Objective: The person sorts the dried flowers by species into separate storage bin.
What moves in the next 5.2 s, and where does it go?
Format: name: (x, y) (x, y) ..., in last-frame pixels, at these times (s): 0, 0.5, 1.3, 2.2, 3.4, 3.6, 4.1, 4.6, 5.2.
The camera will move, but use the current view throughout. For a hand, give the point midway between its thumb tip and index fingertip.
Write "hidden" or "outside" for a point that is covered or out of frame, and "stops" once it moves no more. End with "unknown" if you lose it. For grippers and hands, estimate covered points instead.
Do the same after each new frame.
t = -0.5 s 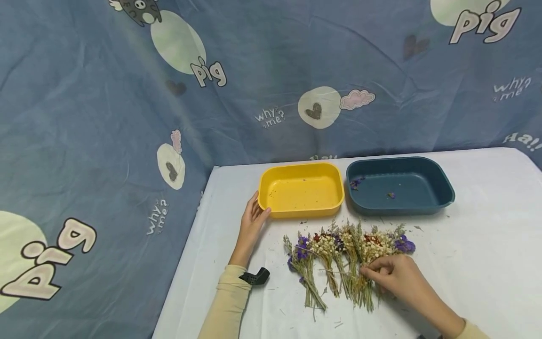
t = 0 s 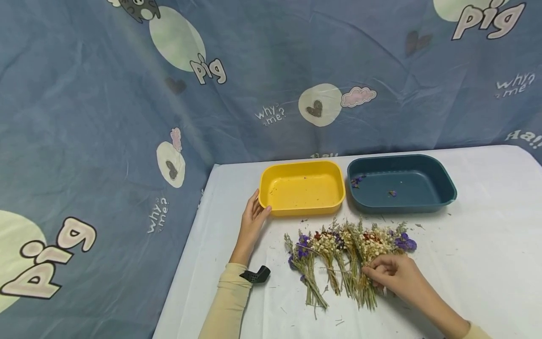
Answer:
white and red dried flower bunch: (368, 261) (369, 260) (369, 251) (351, 218) (317, 183) (314, 182) (308, 181) (305, 187) (302, 190)
right hand: (355, 269) (358, 270) (361, 257) (345, 226) (312, 185) (309, 183) (304, 185) (302, 189) (300, 193)

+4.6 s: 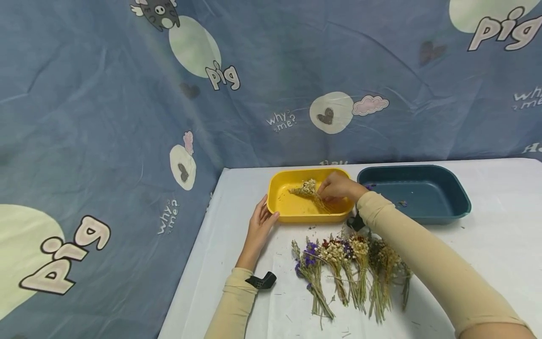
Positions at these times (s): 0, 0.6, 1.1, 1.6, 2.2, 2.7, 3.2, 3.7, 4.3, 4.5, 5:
right hand: (311, 195) (308, 199) (309, 199) (312, 194) (318, 194) (333, 208) (348, 237) (355, 265) (354, 274) (357, 272) (362, 270)

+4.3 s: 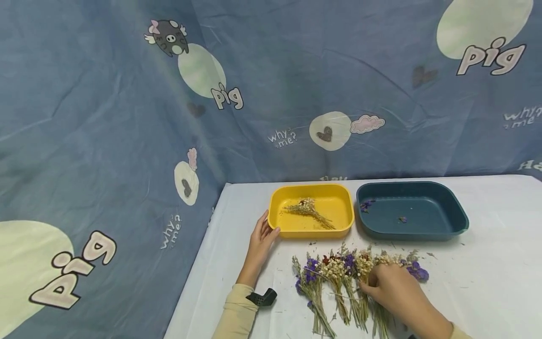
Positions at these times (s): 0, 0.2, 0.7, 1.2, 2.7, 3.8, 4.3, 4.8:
white and red dried flower bunch: (365, 280) (366, 279) (369, 279) (371, 276) (350, 239) (333, 210) (325, 205) (320, 208)
right hand: (355, 289) (358, 287) (363, 285) (360, 281) (342, 241) (325, 213) (318, 206) (314, 208)

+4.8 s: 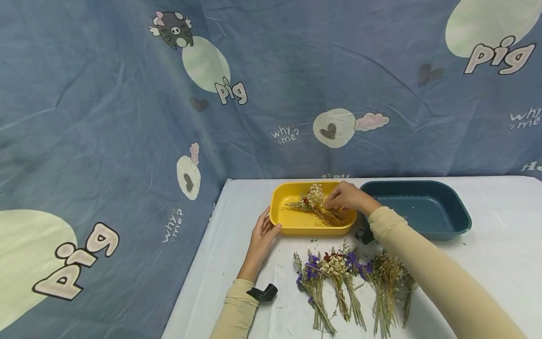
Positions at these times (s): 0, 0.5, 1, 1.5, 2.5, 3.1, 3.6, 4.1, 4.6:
right hand: (316, 206) (318, 211) (321, 209) (322, 202) (328, 221) (332, 253) (334, 275) (335, 283) (333, 296)

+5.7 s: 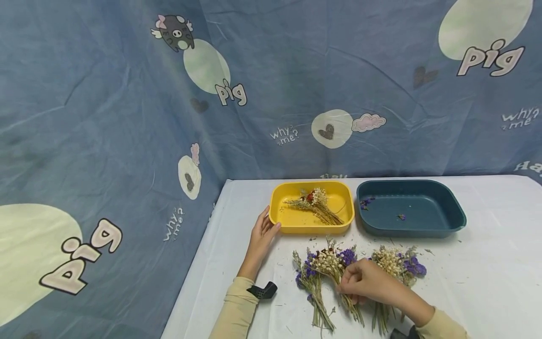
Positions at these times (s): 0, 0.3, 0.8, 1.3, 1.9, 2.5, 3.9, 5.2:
white and red dried flower bunch: (335, 277) (335, 273) (335, 266) (335, 257) (332, 239) (327, 216) (310, 214) (309, 219)
right hand: (331, 289) (331, 286) (331, 276) (331, 265) (328, 245) (325, 226) (309, 218) (318, 203)

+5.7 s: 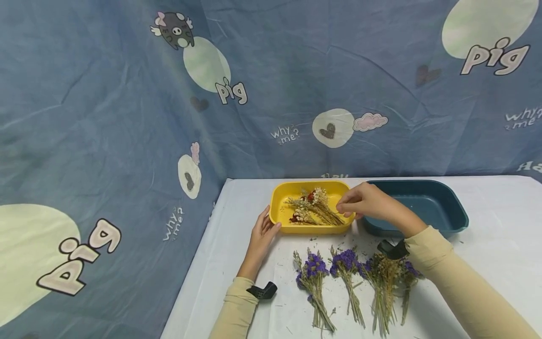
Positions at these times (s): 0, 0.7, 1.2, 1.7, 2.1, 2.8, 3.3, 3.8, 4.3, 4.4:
right hand: (329, 209) (350, 229) (366, 252) (379, 272) (383, 287) (381, 290) (383, 289) (385, 288) (387, 284) (387, 283)

